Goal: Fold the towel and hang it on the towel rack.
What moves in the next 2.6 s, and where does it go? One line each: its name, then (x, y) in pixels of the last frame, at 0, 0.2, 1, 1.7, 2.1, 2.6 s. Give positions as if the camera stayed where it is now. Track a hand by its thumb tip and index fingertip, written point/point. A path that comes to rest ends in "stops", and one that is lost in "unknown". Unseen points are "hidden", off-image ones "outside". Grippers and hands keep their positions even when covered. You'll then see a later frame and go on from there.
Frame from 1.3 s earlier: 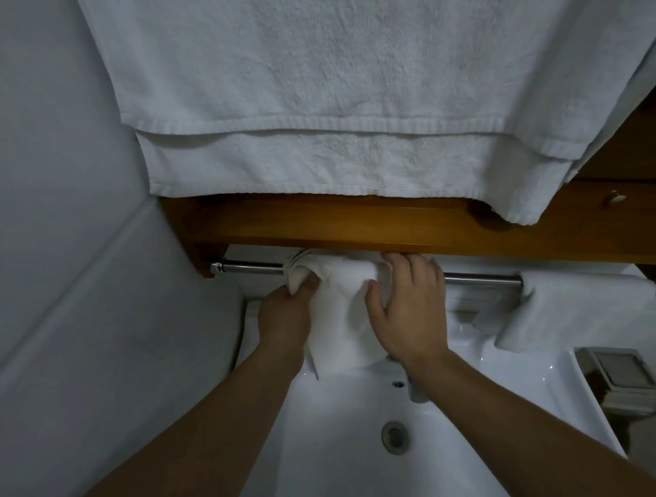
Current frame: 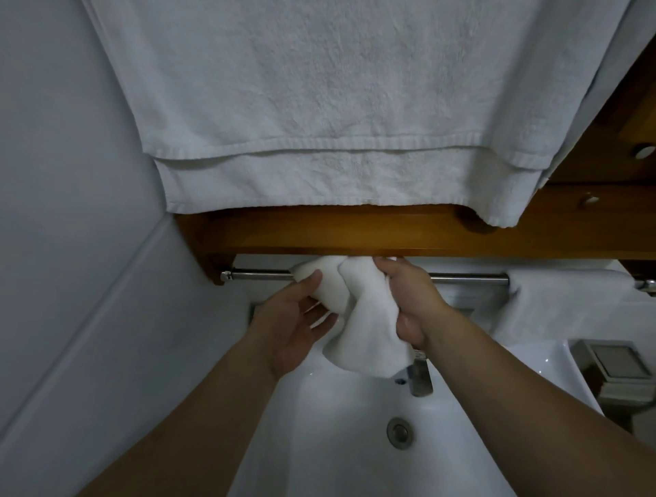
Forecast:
small folded white towel: (361, 316) (351, 318) (329, 301) (322, 302) (323, 299) (316, 306)
left hand: (322, 279)/(324, 279) (312, 277)/(305, 280) (295, 259)/(295, 258) (278, 256)/(276, 253) (298, 302)/(296, 287) (275, 315)/(247, 321)
right hand: (371, 258)/(364, 254) (361, 263)/(349, 258) (372, 270)/(371, 261) (378, 273)/(370, 262) (357, 304)/(363, 289) (347, 320)/(349, 311)

